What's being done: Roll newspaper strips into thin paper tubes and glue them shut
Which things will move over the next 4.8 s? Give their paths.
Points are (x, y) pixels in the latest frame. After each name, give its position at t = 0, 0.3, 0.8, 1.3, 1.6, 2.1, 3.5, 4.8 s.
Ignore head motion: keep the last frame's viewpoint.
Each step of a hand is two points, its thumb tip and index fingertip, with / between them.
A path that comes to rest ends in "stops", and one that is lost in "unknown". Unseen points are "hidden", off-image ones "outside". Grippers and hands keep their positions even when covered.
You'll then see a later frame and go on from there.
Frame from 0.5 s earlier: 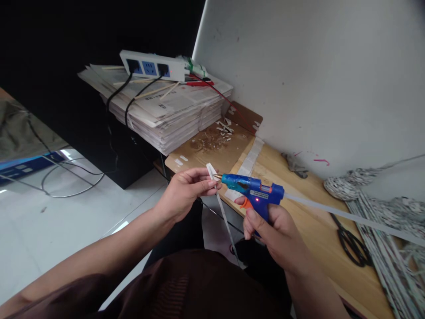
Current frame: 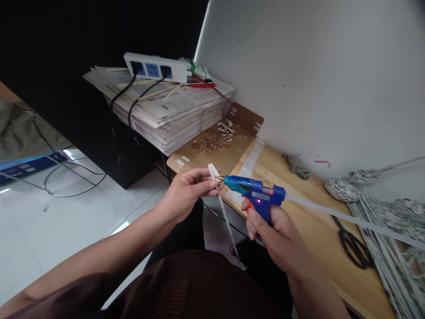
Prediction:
blue hot glue gun: (258, 193) (258, 193) (258, 194) (258, 192) (256, 192) (254, 193) (252, 198) (246, 210)
thin rolled paper tube: (226, 216) (227, 218) (228, 218) (228, 219) (226, 219) (226, 219) (231, 226) (229, 228)
right hand: (248, 209)/(242, 210) (248, 210)/(243, 212) (248, 211)/(245, 221) (246, 208)/(243, 216) (244, 208)/(243, 218) (244, 208)/(237, 203) (244, 213)/(240, 217) (244, 220)/(240, 210)

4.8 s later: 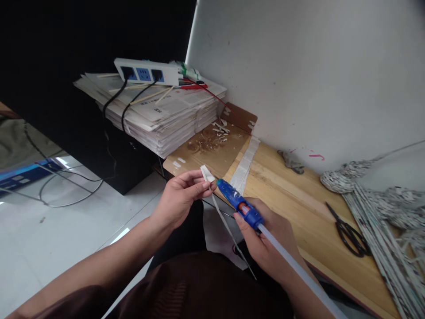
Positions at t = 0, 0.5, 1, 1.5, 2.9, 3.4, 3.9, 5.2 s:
blue hot glue gun: (242, 206) (242, 206) (244, 206) hidden (246, 193) (250, 198) hidden (224, 154)
thin rolled paper tube: (226, 225) (227, 226) (228, 229) (230, 237) (218, 220) (219, 214) (219, 214) (204, 217)
left hand: (211, 184)/(209, 175) (214, 185)/(212, 177) (214, 188)/(212, 178) (214, 192)/(212, 182) (208, 187)/(202, 179) (208, 182)/(203, 177) (210, 182)/(206, 177) (188, 182)/(185, 177)

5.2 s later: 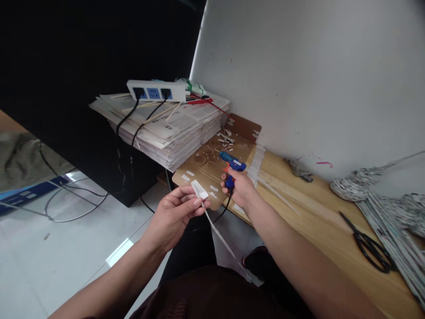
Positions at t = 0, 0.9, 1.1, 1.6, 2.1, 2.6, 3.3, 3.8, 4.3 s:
blue hot glue gun: (232, 166) (222, 162) stops
thin rolled paper tube: (222, 237) (247, 215) (268, 224) (308, 265) (299, 255) (298, 267) (292, 261) (284, 255) (276, 242)
left hand: (203, 199)/(199, 194) (234, 197)/(230, 193) (254, 201)/(248, 198) (276, 221)/(269, 217) (275, 223)/(267, 219) (271, 224)/(264, 219) (261, 216)/(260, 206) (264, 216)/(261, 214) (261, 221)/(258, 213)
right hand: (227, 166)/(227, 170) (238, 206)/(236, 205) (255, 215)/(256, 216) (282, 230)/(280, 242) (282, 233)/(279, 246) (273, 231)/(271, 244) (271, 223)/(265, 236) (269, 227)/(268, 243) (266, 233)/(260, 241)

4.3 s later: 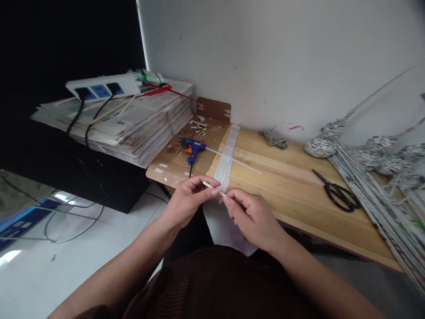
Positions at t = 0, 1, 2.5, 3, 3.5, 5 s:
thin rolled paper tube: (235, 206) (246, 231) hidden hidden hidden hidden
left hand: (219, 191)/(218, 184) (224, 197)/(218, 197) unknown
right hand: (225, 200)/(223, 208) (227, 204)/(227, 225) (375, 157)/(368, 155) (372, 180)/(376, 178) (393, 189)/(388, 189) (241, 173)/(233, 171)

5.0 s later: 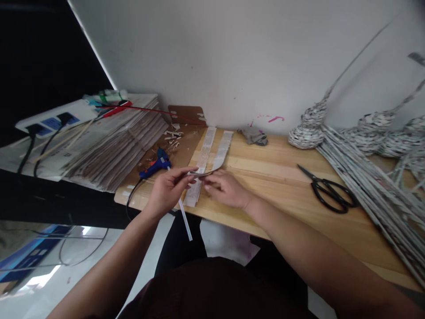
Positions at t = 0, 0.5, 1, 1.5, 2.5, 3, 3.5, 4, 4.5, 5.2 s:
newspaper strip with green print: (220, 155) (223, 188) (222, 193) (221, 188) (220, 190) (223, 189) (223, 179) (223, 176) (220, 184) (224, 188)
left hand: (194, 176)/(197, 169) (212, 189)/(214, 185) (222, 162)/(217, 163) (217, 159)/(213, 160) (216, 159)/(211, 158) (214, 152)/(214, 153) (200, 128)/(208, 126) (205, 115)/(204, 111) (204, 133)/(203, 129) (203, 146)/(198, 130)
right hand: (206, 185)/(199, 183) (218, 165)/(220, 172) (217, 167)/(228, 172) (227, 158)/(230, 168) (221, 154)/(221, 166) (220, 163)/(225, 165) (222, 175)/(220, 173) (224, 191)/(224, 185) (227, 185)/(223, 184) (225, 184)/(225, 180)

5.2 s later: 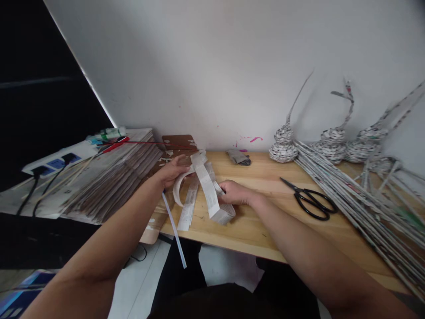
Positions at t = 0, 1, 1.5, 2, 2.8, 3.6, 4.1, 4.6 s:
newspaper strip with green print: (215, 208) (215, 206) (215, 210) (214, 208) (215, 208) (213, 206) (215, 216) (214, 217)
plain newspaper strip: hidden hidden hidden (193, 192) hidden (178, 197) (182, 188) (182, 188)
left hand: (193, 170)/(188, 156) (207, 160)/(199, 147) (196, 155)/(198, 153) (203, 158)/(194, 155) unknown
right hand: (215, 204)/(215, 200) (215, 201)/(211, 200) (212, 202)/(209, 199) (213, 201)/(210, 198) (212, 200)/(210, 198) (212, 199)/(210, 198) (211, 189)/(213, 189) (213, 183)/(214, 183)

